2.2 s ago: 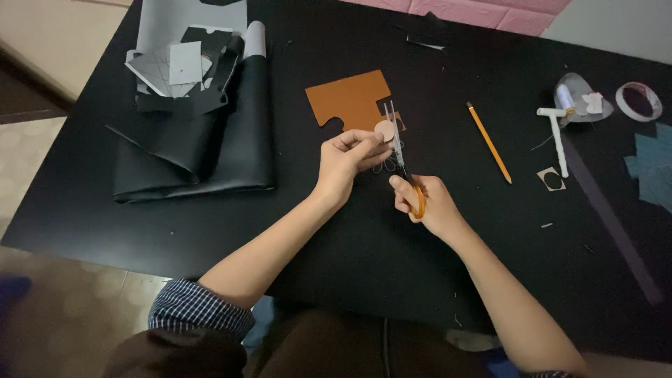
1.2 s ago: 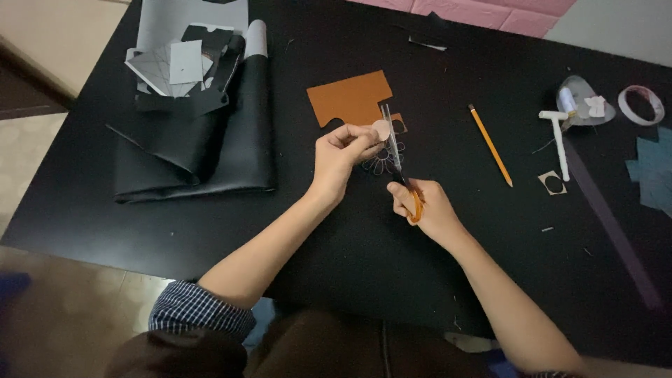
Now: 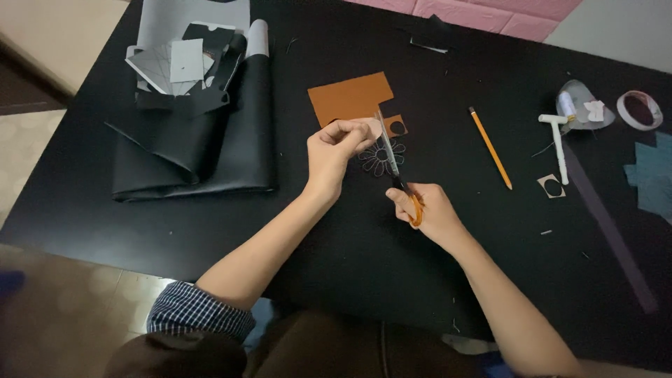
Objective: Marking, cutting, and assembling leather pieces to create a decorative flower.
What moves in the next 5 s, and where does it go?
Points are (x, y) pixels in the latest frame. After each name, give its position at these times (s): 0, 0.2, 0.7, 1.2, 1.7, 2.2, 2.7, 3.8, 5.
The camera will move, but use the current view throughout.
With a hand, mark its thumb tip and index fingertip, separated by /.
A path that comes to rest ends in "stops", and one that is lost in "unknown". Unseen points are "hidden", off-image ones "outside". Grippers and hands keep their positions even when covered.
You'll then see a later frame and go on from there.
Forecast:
small tan leather circle: (372, 128) (371, 128) (383, 125) (389, 137) (395, 142) (394, 141) (392, 139) (389, 134) (385, 131)
left hand: (369, 128)/(370, 130) (367, 127)/(368, 127) (379, 132)/(382, 131) (392, 143)/(391, 144) (398, 148)/(395, 150) (397, 147)/(395, 147) (396, 143)/(396, 144) (390, 140)/(388, 140) (384, 134)/(383, 135)
right hand: (386, 190)/(405, 221) (386, 190)/(405, 219) (392, 188)/(409, 216) (390, 186)/(401, 209) (393, 186)/(398, 206) (395, 184)/(400, 207) (394, 184)/(402, 210) (395, 186)/(406, 211) (396, 185)/(413, 213)

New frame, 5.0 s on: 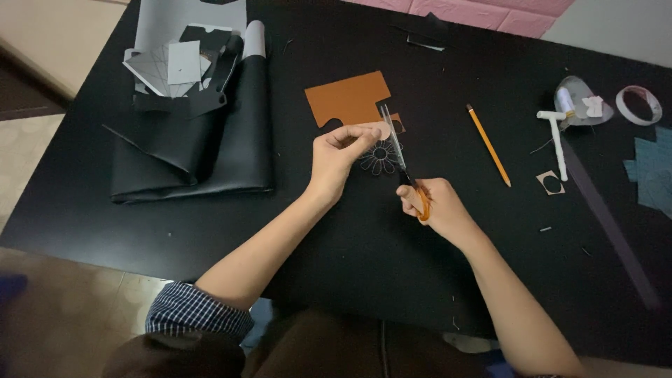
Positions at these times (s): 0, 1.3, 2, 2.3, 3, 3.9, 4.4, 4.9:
orange-handled scissors: (404, 170) (455, 141) (452, 140) (457, 144) stops
small tan leather circle: (381, 130) (362, 113) (410, 166) (411, 166) (397, 154) (402, 157) (402, 156) (399, 164)
black leather flower with white outlines: (380, 153) (380, 153) (380, 153) (380, 153) (386, 148) (402, 155) (402, 156) (400, 163)
tan leather sheet with cutouts: (350, 101) (350, 101) (350, 101) (350, 101) (375, 109) stops
left hand: (380, 133)/(379, 134) (358, 117)/(357, 117) (393, 162)/(401, 160) (403, 168)/(406, 162) (380, 157)/(375, 145) (399, 161)/(392, 131) (399, 164)/(392, 138) (387, 148)/(391, 150)
right hand: (393, 184)/(410, 212) (429, 163)/(439, 182) (459, 152)/(465, 152) (419, 166)/(411, 166) (400, 156)/(402, 151) (410, 157)/(415, 155) (403, 161)/(410, 156) (399, 167)/(403, 159)

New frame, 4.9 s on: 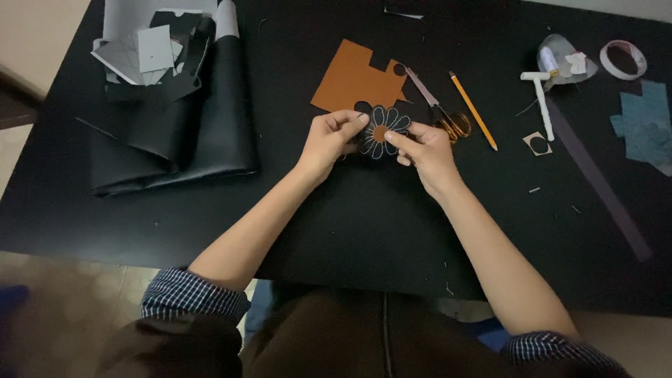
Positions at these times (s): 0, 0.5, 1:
left hand: (368, 118)/(373, 120) (380, 142)/(375, 131) (377, 134)/(369, 119)

